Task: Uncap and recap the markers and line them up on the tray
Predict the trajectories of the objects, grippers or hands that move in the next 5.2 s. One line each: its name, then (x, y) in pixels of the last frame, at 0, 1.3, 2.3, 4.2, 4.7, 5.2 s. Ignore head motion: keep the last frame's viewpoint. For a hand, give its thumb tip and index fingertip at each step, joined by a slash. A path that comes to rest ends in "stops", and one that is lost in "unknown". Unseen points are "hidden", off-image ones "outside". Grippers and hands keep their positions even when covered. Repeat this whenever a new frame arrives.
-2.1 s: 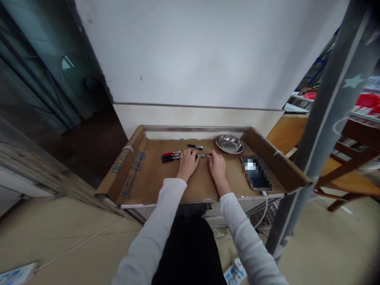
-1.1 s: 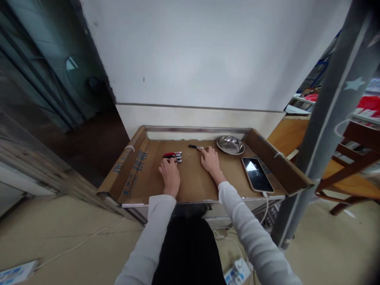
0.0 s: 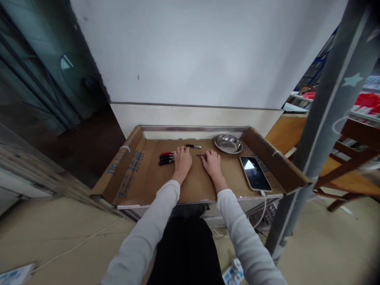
black marker: (194, 146) (194, 146) (195, 158) (169, 163) (167, 165) (193, 144)
left hand: (189, 154)/(190, 149) (195, 151)/(199, 143) (195, 161)/(196, 159) unknown
right hand: (203, 157)/(203, 156) (203, 157)/(201, 155) (204, 162)/(200, 157) (199, 167)/(194, 160) (172, 164)/(169, 162) (196, 144)/(194, 143)

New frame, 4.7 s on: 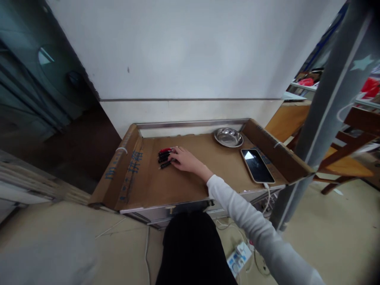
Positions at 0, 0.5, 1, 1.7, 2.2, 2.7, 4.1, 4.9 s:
black marker: (167, 164) (193, 140) (195, 139) (190, 143) (191, 146) (193, 146) hidden hidden
black marker: (164, 161) (164, 161) (164, 161) (164, 161) (164, 161) (164, 161) (197, 139) hidden
right hand: (172, 163)/(169, 160) (196, 140)/(194, 139) (197, 140)/(194, 139) (201, 140)/(199, 137) (197, 154)/(196, 149) (199, 149)/(199, 147) (197, 146)/(195, 145) (202, 149)/(197, 141)

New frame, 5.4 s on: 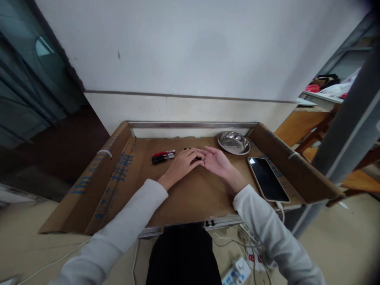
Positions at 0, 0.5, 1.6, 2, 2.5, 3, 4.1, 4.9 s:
black marker: (162, 160) (162, 160) (162, 161) (162, 161) (190, 162) (197, 147) (196, 158) (200, 161)
left hand: (202, 162)/(203, 158) (195, 156)/(193, 156) (178, 155)/(178, 154) (161, 164)/(161, 159) (186, 163)/(189, 160) (197, 142)/(196, 134) (191, 159)/(192, 157) (197, 164)/(196, 162)
right hand: (204, 149)/(197, 148) (204, 153)/(200, 144) (203, 157)/(201, 154) (193, 160)/(193, 159) (198, 150)/(194, 151) (201, 151)/(198, 151) (210, 161)/(203, 161) (200, 164)/(198, 161)

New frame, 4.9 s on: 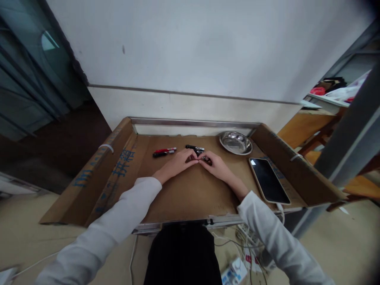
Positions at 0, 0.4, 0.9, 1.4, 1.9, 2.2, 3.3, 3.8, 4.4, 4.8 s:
black marker: (201, 159) (203, 158) (199, 156) (193, 153) (187, 154) (192, 156) stops
black marker: (164, 154) (164, 154) (164, 154) (164, 154) (166, 153) (183, 157) (191, 162) stops
left hand: (198, 162)/(197, 160) (199, 161)/(198, 160) (196, 159)/(197, 158) (192, 155)/(191, 155) (168, 156)/(167, 153) (182, 161)/(185, 157) (193, 163)/(194, 163) (193, 165)/(194, 161) (190, 162)/(191, 161) (192, 161)/(194, 162)
right hand: (201, 162)/(199, 160) (211, 166)/(201, 157) (207, 158)/(205, 154) (203, 155)/(200, 151) (193, 157)/(191, 156) (197, 150)/(192, 151) (208, 148)/(208, 144) (202, 167)/(201, 162) (202, 162)/(202, 161) (200, 162)/(200, 162)

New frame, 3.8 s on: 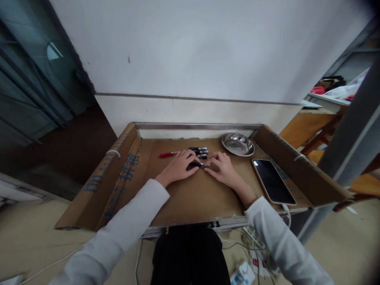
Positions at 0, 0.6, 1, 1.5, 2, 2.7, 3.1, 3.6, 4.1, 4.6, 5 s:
red marker: (169, 154) (169, 154) (169, 154) (169, 154) (170, 154) (197, 161) (202, 170) (199, 164) (202, 168) (200, 162) (200, 162)
left hand: (197, 168)/(198, 164) (194, 164)/(195, 163) (197, 164)/(198, 164) (187, 155)/(189, 154) (171, 156)/(168, 155) (197, 164)/(198, 155) (196, 169)/(193, 167) (197, 166)/(197, 166) (199, 170)/(198, 169) (195, 164)/(195, 162) (176, 155)/(177, 153)
right hand: (206, 169)/(205, 164) (206, 164)/(206, 163) (204, 164)/(204, 164) (206, 162)/(206, 163) (200, 163)/(200, 163) (202, 157)/(198, 156) (215, 155)/(215, 149) (206, 166)/(202, 156) (208, 170)/(208, 167) (205, 163)/(209, 154) (217, 161)/(214, 157)

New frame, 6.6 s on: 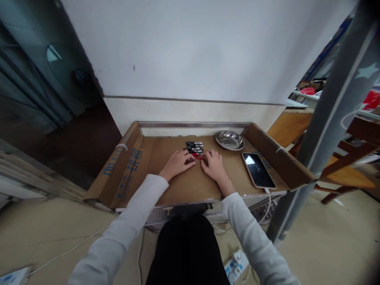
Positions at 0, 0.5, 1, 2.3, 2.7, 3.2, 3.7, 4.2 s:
red marker: (198, 157) (197, 154) (195, 154) (193, 152) (190, 151) (170, 146) (166, 148) (166, 148)
left hand: (194, 163)/(193, 161) (196, 152)/(196, 152) (195, 152)/(196, 150) (195, 154)/(198, 149) (194, 152)/(196, 147) (174, 146)/(176, 144) (197, 164)/(195, 165) (192, 162)/(191, 163)
right hand: (202, 161)/(202, 157) (204, 153)/(202, 151) (201, 155)/(199, 153) (208, 153)/(206, 150) (201, 158)/(201, 143) (206, 159)/(202, 155) stops

